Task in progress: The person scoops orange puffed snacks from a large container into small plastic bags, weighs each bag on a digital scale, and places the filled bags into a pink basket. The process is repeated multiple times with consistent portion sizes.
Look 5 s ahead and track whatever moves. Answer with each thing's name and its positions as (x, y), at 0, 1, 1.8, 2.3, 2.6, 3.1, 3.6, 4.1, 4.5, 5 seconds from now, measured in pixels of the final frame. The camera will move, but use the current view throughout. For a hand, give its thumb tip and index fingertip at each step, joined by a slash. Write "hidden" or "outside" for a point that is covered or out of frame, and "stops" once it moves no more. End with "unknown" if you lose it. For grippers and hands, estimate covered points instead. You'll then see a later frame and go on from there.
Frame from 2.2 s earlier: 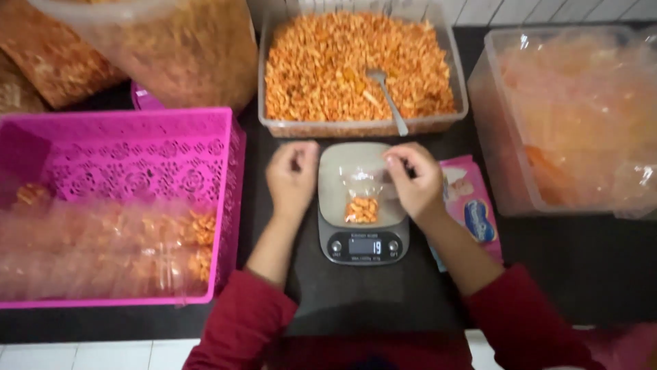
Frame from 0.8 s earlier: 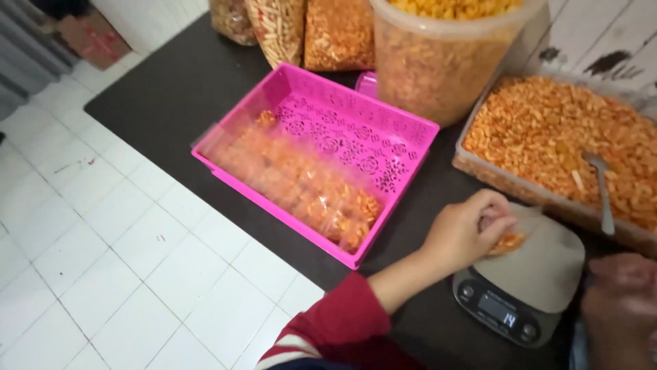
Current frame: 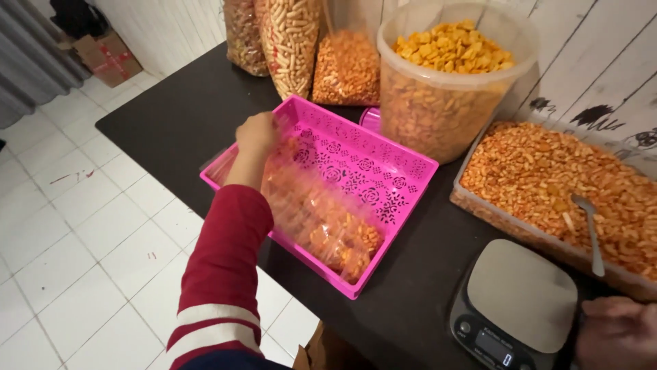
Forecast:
left hand: (273, 127)/(274, 130) (293, 110)/(280, 112) (493, 199)/(495, 200) (499, 199)/(499, 200) (498, 198)/(498, 200) (500, 198)/(498, 199) (499, 198)/(498, 201) stops
right hand: (645, 301)/(601, 315) (643, 312)/(601, 312) (646, 326)/(651, 320) outside outside outside outside outside outside outside

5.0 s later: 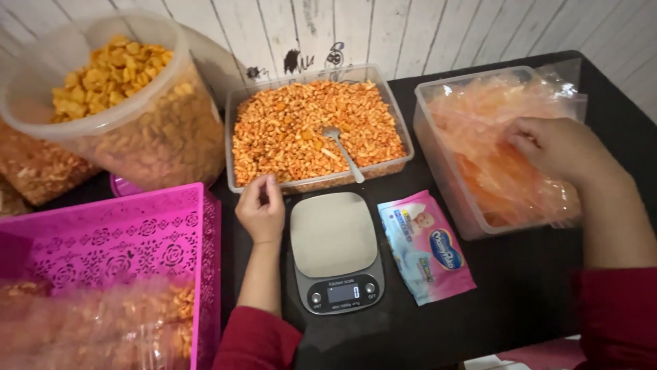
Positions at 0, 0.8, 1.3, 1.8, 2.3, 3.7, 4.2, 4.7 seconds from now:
small clear zip bag of snacks: hidden hidden hidden hidden (547, 113) (290, 132) (303, 143) (287, 132)
left hand: (269, 178)/(271, 178) (269, 179)/(272, 179) (270, 179)/(272, 178) (270, 179)/(272, 178) (268, 179)/(271, 179) (303, 135)/(289, 143) (321, 154)/(306, 116) (302, 137)/(276, 105)
right hand: (516, 139)/(507, 142) (515, 138)/(512, 139) (511, 143)/(507, 144) (511, 143)/(511, 152) (561, 100)/(558, 103) (308, 130)/(295, 129) (312, 135)/(295, 131) (358, 147)/(336, 150)

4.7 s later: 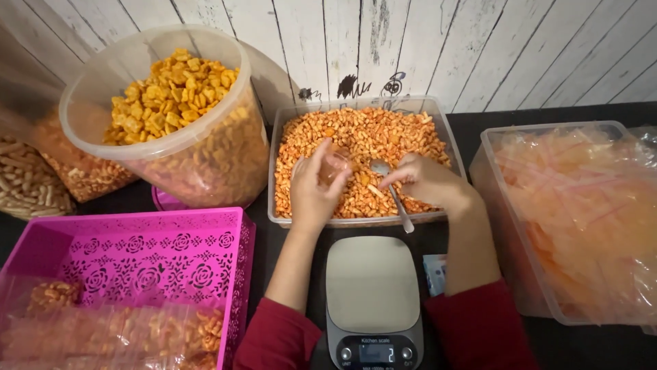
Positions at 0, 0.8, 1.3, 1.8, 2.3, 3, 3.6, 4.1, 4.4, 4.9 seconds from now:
small clear zip bag of snacks: (335, 169) (319, 169) (303, 166) (321, 168) (316, 169) (316, 166) (321, 172) (307, 167) (309, 166) (322, 172)
metal spoon: (394, 195) (432, 132) (365, 169) (398, 142) (383, 151) (385, 150) (364, 160) (364, 166) (362, 169) (382, 146)
left hand: (350, 174)/(327, 140) (334, 169)/(317, 146) (324, 164)/(295, 138) (350, 184)/(324, 148) (345, 177)/(317, 144) (341, 175)/(314, 142) (345, 183)/(324, 144) (323, 168)/(296, 138) (327, 167)/(311, 141) (343, 183)/(318, 144)
right hand: (408, 191)/(384, 191) (431, 124)/(428, 136) (365, 155)/(360, 165) (414, 130)/(402, 138) (397, 132)/(388, 144) (401, 137)/(391, 146) (356, 160)/(349, 160) (372, 154)/(367, 163) (375, 154)/(365, 162) (400, 130)/(387, 140)

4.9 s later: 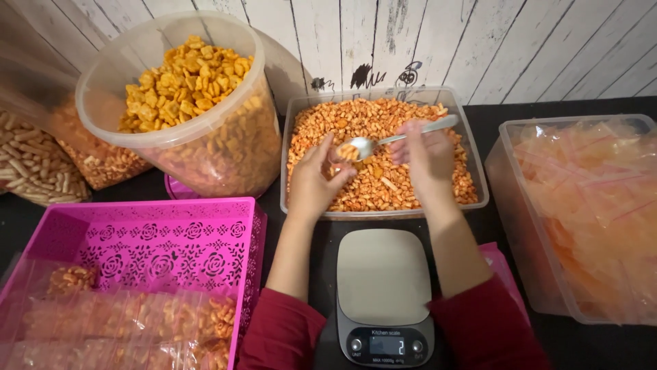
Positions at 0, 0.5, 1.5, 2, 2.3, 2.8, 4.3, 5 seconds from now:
small clear zip bag of snacks: (335, 162) (322, 159) (317, 161) (327, 164) (316, 154) (335, 175) (323, 176) (343, 194)
metal spoon: (400, 137) (389, 136) (381, 155) (362, 141) (402, 154) (418, 178) (368, 162) (416, 176)
left hand: (356, 175)/(332, 134) (345, 161)/(317, 130) (336, 154)/(310, 129) (351, 169)/(323, 129) (320, 150)/(305, 123) (350, 176)/(335, 142) (344, 181)/(313, 150) (328, 175)/(340, 148)
right hand: (417, 121)/(403, 131) (414, 124)/(396, 129) (393, 138)/(384, 148) (371, 129)/(365, 137) (405, 153)/(400, 155) (419, 192)/(420, 179) (387, 154)/(379, 152) (414, 193)/(412, 180)

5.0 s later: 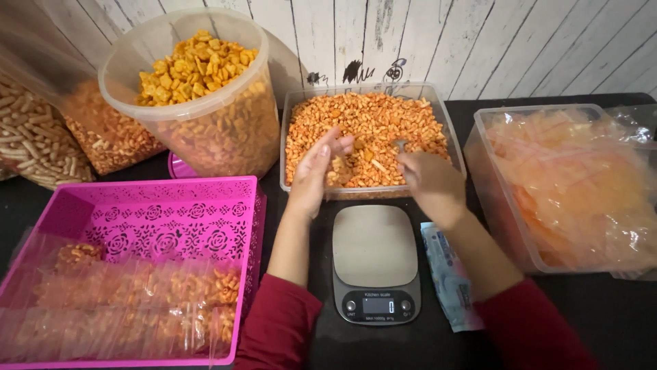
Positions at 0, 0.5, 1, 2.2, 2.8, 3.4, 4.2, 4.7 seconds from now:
small clear zip bag of snacks: (338, 166) (364, 201) (372, 246) (372, 242) (372, 242) (371, 208) (352, 158) (334, 150)
metal spoon: (402, 154) (400, 180) (400, 180) (400, 180) (400, 180) (400, 180) (400, 180) (404, 152)
left hand: (325, 148)/(335, 127) (364, 182)/(368, 178) (358, 231)/(354, 231) (320, 208)/(323, 214) (331, 213)/(333, 221) (369, 203)/(367, 200) (365, 176)/(358, 130) (353, 150)/(339, 133)
right hand: (401, 170)/(398, 158) (414, 205)/(387, 171) (386, 228)/(384, 225) (433, 206)/(424, 210) (397, 219)/(394, 217) (391, 195)/(387, 186) (360, 153)/(352, 142) (392, 156)/(389, 161)

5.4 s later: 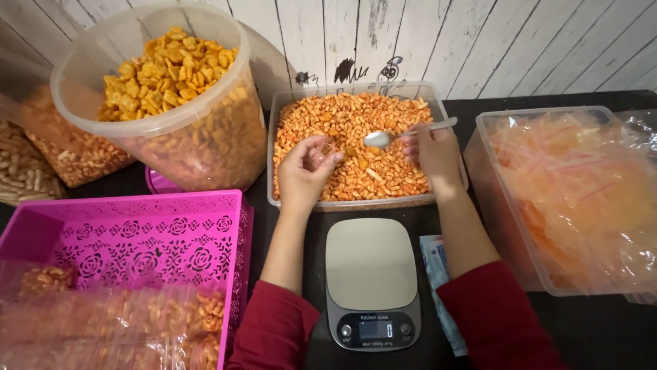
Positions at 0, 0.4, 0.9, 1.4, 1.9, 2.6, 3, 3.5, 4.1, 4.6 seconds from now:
small clear zip bag of snacks: (323, 157) (323, 156) (324, 156) (330, 160) (328, 164) (370, 261) (371, 268) (372, 267) (374, 271) (239, 293)
metal spoon: (408, 133) (398, 130) (409, 129) (372, 141) (403, 158) (395, 184) stops
left hand: (342, 155)/(326, 139) (341, 156)/(325, 140) (342, 156)/(325, 141) (357, 168)/(331, 135) (320, 144)/(327, 127) (381, 241)/(376, 234) (349, 242)/(344, 243) (311, 219)/(314, 225) (375, 250)/(363, 225) (201, 286)/(202, 293)
right hand: (422, 128)/(409, 131) (402, 127)/(395, 128) (420, 127)/(410, 128) (380, 133)/(371, 133) (401, 161)/(399, 153) (384, 239)/(382, 219) (388, 245)/(382, 241) (431, 231)/(430, 221) (431, 231)/(430, 221) (440, 226)/(432, 225)

